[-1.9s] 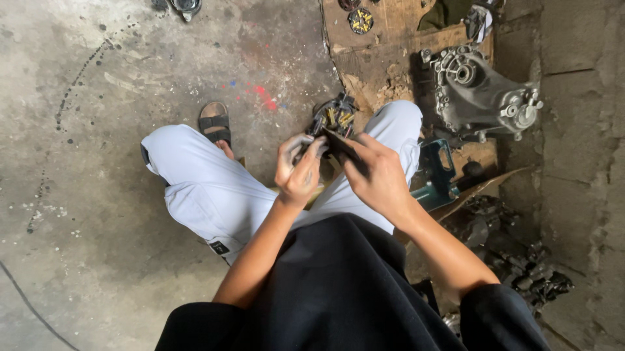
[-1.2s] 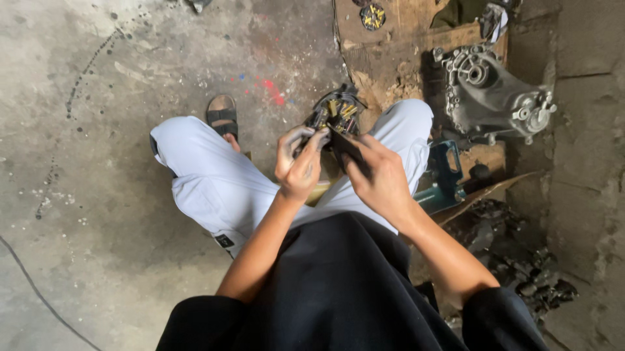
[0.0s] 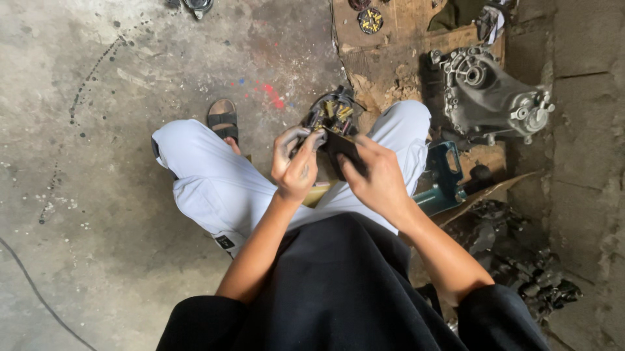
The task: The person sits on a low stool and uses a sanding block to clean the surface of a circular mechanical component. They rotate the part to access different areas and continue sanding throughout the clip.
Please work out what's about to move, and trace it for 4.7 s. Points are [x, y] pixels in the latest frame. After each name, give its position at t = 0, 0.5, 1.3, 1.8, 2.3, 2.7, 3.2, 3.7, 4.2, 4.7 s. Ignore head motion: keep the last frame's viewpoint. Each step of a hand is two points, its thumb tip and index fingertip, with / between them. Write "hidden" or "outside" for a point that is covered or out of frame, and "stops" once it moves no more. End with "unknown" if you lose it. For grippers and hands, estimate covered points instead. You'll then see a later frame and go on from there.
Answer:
right hand: [344, 157]/[342, 146] [347, 149]/[346, 137] [346, 154]/[344, 134] [345, 152]/[343, 133] [344, 153]/[342, 133] [345, 147]/[348, 135] [344, 150]/[342, 134] stops

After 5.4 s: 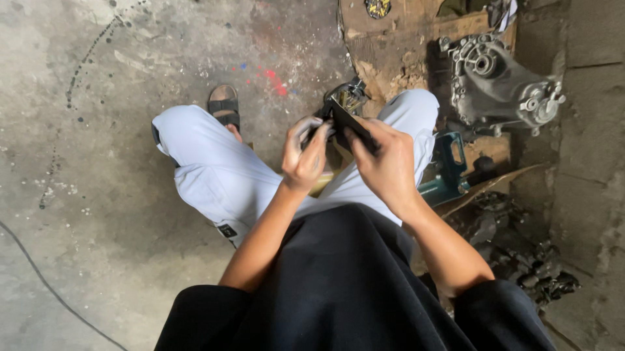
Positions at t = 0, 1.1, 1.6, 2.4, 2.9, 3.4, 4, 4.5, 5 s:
dark gray sanding pad: [353, 127] [352, 125] [350, 127] [366, 134] [363, 140] [354, 137] [358, 144] stops
right hand: [350, 137]/[348, 118] [350, 134]/[349, 117] [350, 134]/[348, 115] [365, 127]/[366, 115] [361, 140]/[361, 119] [357, 149]/[351, 122] [355, 150]/[347, 124] stops

